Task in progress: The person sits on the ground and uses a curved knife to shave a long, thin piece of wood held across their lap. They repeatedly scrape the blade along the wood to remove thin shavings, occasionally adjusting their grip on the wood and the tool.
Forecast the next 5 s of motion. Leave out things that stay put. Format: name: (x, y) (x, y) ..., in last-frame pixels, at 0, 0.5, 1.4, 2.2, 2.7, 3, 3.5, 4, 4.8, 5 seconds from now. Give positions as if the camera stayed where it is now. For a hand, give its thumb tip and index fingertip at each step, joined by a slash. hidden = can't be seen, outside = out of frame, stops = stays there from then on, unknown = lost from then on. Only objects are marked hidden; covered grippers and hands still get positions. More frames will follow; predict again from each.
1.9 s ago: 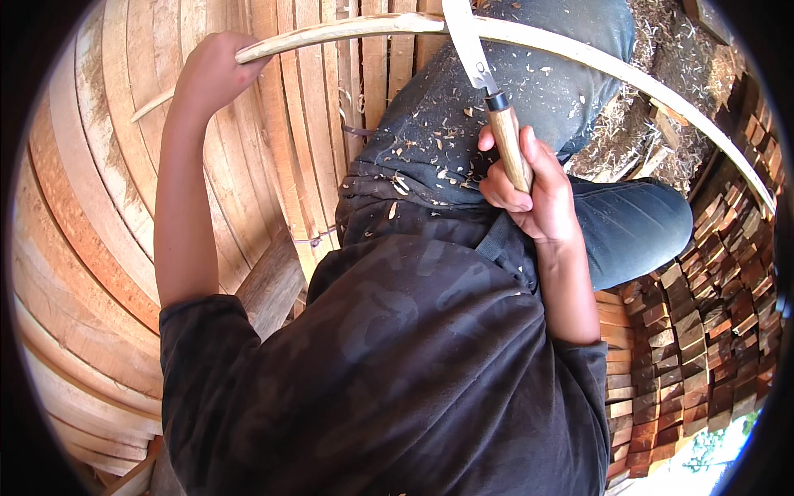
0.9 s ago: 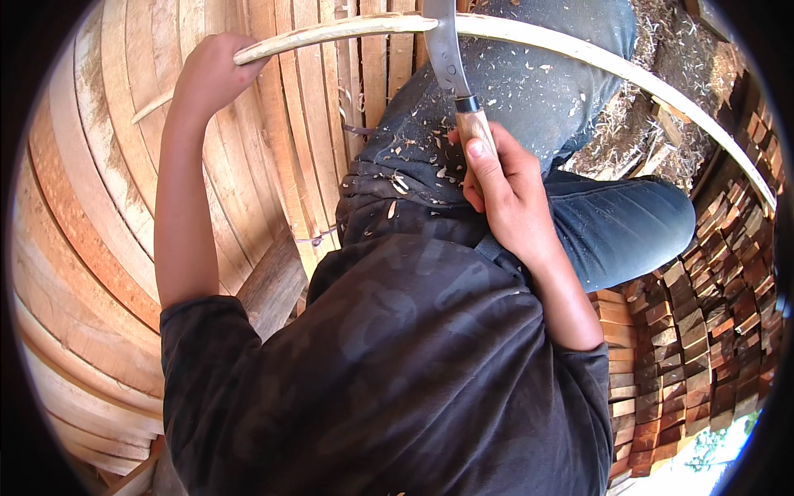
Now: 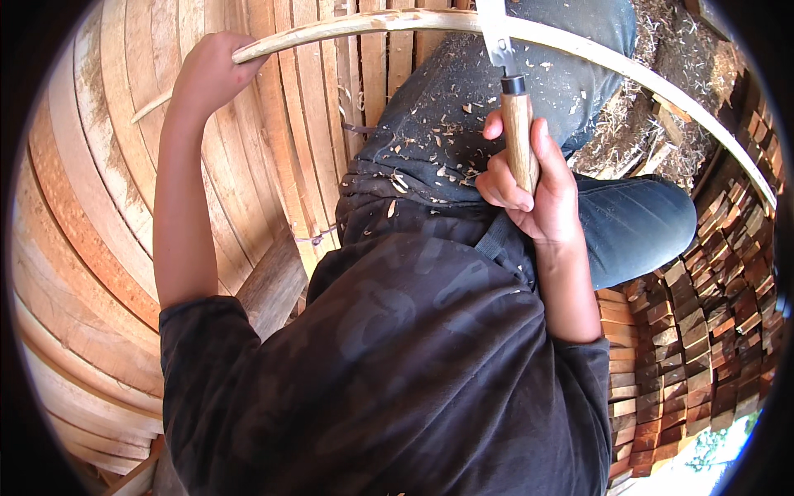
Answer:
curved knife with wooden handle: (506, 64) (458, 68) (455, 70) (451, 59) (441, 70) (437, 85) (432, 86) (429, 81) (436, 64) (461, 61)
long thin wooden stick: (496, 25) (495, 23) (495, 22) (496, 22) (493, 22) (495, 23) (486, 22) (484, 21) (472, 17) (484, 14)
left hand: (268, 50)/(248, 61) (265, 52)/(246, 63) (267, 50)/(246, 63) (265, 52)/(245, 65) (262, 54)/(240, 68) (265, 52)/(245, 65) (261, 54)/(248, 60) (271, 50)/(250, 63) (240, 65)/(216, 46) (217, 88)/(199, 80)
right hand: (548, 115)/(482, 130) (498, 110)/(452, 129) (494, 112)/(448, 136) (497, 105)/(440, 134) (506, 108)/(446, 139) (454, 140)/(439, 149) (445, 146)/(432, 154) (436, 141)/(428, 153) (479, 111)/(430, 133) (501, 109)/(453, 110)

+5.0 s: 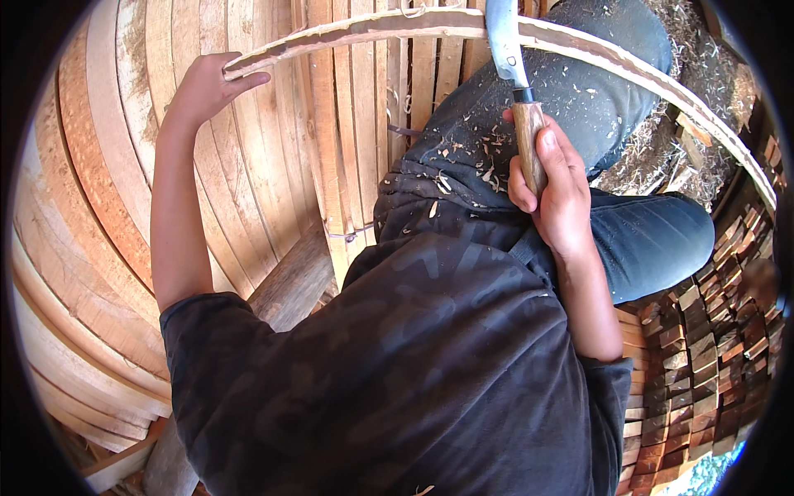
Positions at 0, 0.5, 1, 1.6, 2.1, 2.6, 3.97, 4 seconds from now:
curved knife with wooden handle: (516, 74) (628, 127) (535, 134) (601, 121) (609, 124) (601, 123) (519, 143) (554, 129)
long thin wooden stick: (528, 32) (522, 81) (532, 82) (529, 69) (525, 83) (521, 86) (528, 82) (525, 81)
left hand: (268, 75)/(248, 65) (296, 92)/(260, 108) (291, 87)/(255, 109) (265, 116)/(246, 107) (266, 114)/(239, 124) (271, 114)/(244, 126) (274, 112)/(252, 120) (275, 113)/(252, 120)
right hand: (551, 122)/(505, 119) (611, 173)/(589, 156) (556, 182)/(544, 165) (597, 169)/(571, 160) (599, 178)/(579, 160) (589, 171)/(570, 151) (553, 184)/(538, 168) (558, 182)/(542, 164)

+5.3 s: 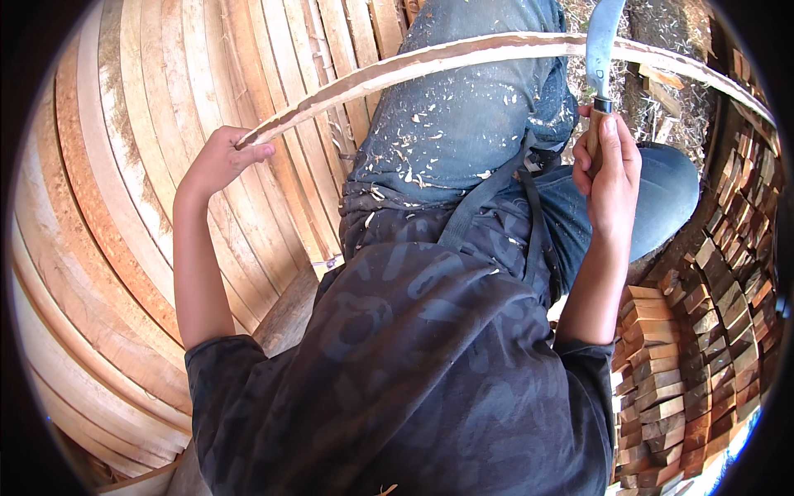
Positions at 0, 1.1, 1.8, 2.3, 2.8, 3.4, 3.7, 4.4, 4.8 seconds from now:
curved knife with wooden handle: (600, 87) (656, 55) (631, 38) (582, 64) (507, 107) (471, 106) (432, 97) (482, 71) (628, 75)
long thin wooden stick: (476, 50) (535, 56) (549, 29) (489, 74) (455, 80) (417, 69) (429, 66) (438, 59) (446, 67)
left hand: (275, 150)/(262, 150) (281, 190)/(262, 203) (348, 174)/(329, 192) (303, 230)/(277, 225) (278, 217)/(256, 234) (271, 189)/(254, 209) (274, 193)/(258, 211) (278, 193)/(253, 230) (288, 201)/(263, 237)
right hand: (609, 115)/(579, 111) (653, 72)/(624, 65) (632, 56)/(606, 55) (594, 87)/(573, 99) (518, 136)/(505, 148) (481, 145)/(482, 123) (450, 130)/(480, 110) (482, 90)/(520, 112) (624, 80)/(624, 115)

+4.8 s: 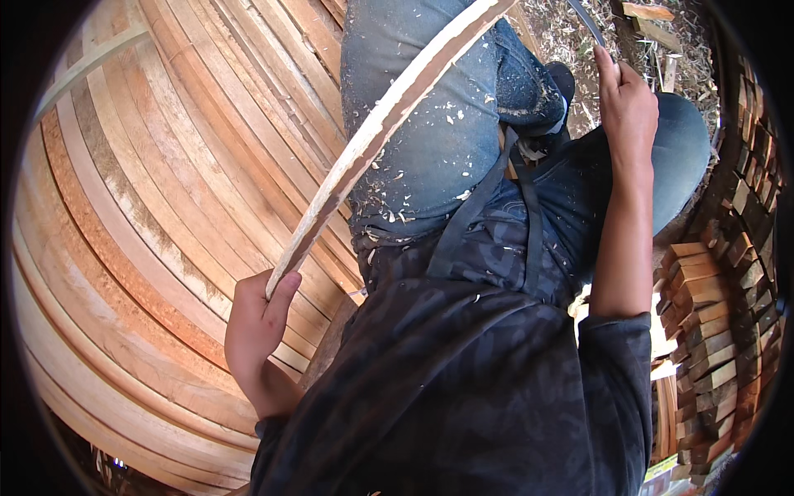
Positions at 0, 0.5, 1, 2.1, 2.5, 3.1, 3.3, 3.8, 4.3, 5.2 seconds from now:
curved knife with wooden handle: (595, 35) (527, 17) (464, 48) (608, 25) (475, 84) (497, 75) (531, 61) (542, 32) (488, 90) (539, 27)
long thin wooden stick: (399, 99) (420, 57) (405, 75) (419, 95) (404, 113) (411, 114) (412, 103) (421, 115) (419, 119) (431, 73)
left hand: (294, 272)/(284, 302) (284, 285)/(282, 299) (283, 287)/(284, 301) (305, 290)/(294, 303) (299, 297)/(295, 312) (306, 298)/(302, 309) (308, 296)/(301, 306) (318, 287)/(304, 302) (318, 294)/(306, 304) (303, 310)/(297, 324)
right hand: (592, 44)/(607, 83) (526, 28)/(543, 64) (454, 61)/(503, 75) (613, 46)/(611, 89) (458, 102)/(513, 101) (478, 94)/(537, 104) (512, 76)/(558, 93) (533, 47)/(569, 86) (470, 112)/(525, 99) (537, 42)/(571, 71)

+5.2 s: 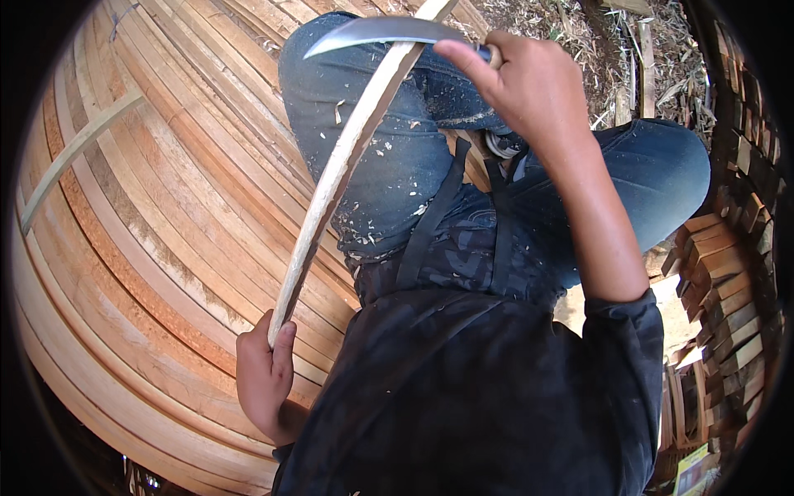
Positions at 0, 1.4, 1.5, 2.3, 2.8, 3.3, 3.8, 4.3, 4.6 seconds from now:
curved knife with wooden handle: (447, 37) (437, 23) outside outside outside (448, 13) outside (430, 21) (413, 75)
long thin wooden stick: (372, 104) (382, 70) (390, 60) (393, 56) (381, 33) (377, 40) (393, 35) (375, 42) (371, 48)
left hand: (288, 317)/(288, 330) (277, 296)/(280, 310) (278, 300)/(279, 314) (284, 298)/(283, 312) (264, 256)/(254, 275) (268, 246)/(261, 263) (264, 252)/(267, 271) (278, 260)/(261, 277) (287, 249)/(280, 263)
right hand: (439, 55)/(498, 67) (426, 32)/(483, 39) outside/(553, 10) outside outside (440, 17)/(490, 28) outside/(507, 12) (424, 31)/(463, 43) (407, 87)/(450, 90)

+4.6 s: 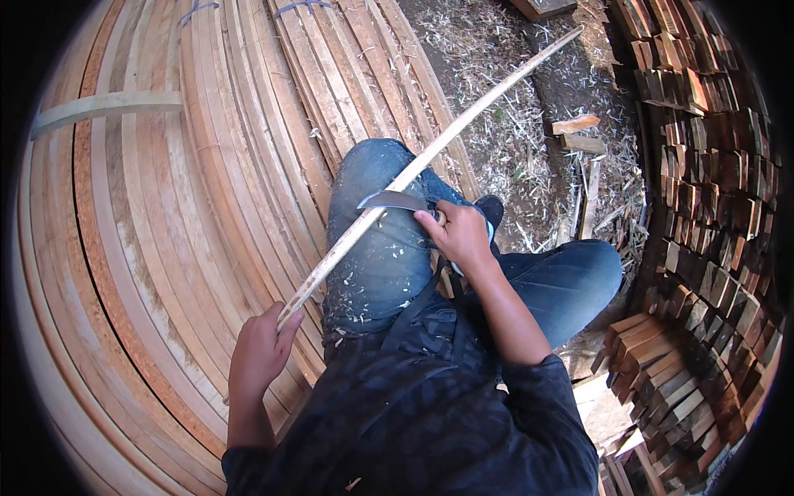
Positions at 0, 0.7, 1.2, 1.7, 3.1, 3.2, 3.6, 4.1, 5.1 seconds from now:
curved knife with wooden handle: (419, 205) (422, 188) (511, 142) (476, 142) (508, 132) (443, 161) (477, 148) (452, 144) (524, 116)
long thin wooden stick: (402, 179) (402, 186) (414, 177) (418, 168) (462, 127) (461, 132) (429, 158) (428, 160) (434, 155)
left hand: (300, 314)/(284, 325) (304, 315)/(290, 322) (308, 312)/(293, 320) (306, 316)/(290, 321) (308, 300)/(306, 297) (310, 301)/(308, 297) (307, 310)/(291, 313) stops
right hand: (416, 214)/(440, 221) (420, 196)/(453, 207) (514, 150)/(531, 177) (467, 158)/(490, 181) (506, 138)/(510, 158) (460, 155)/(477, 164) (474, 155)/(488, 176) (450, 150)/(475, 162) (519, 113)/(531, 145)

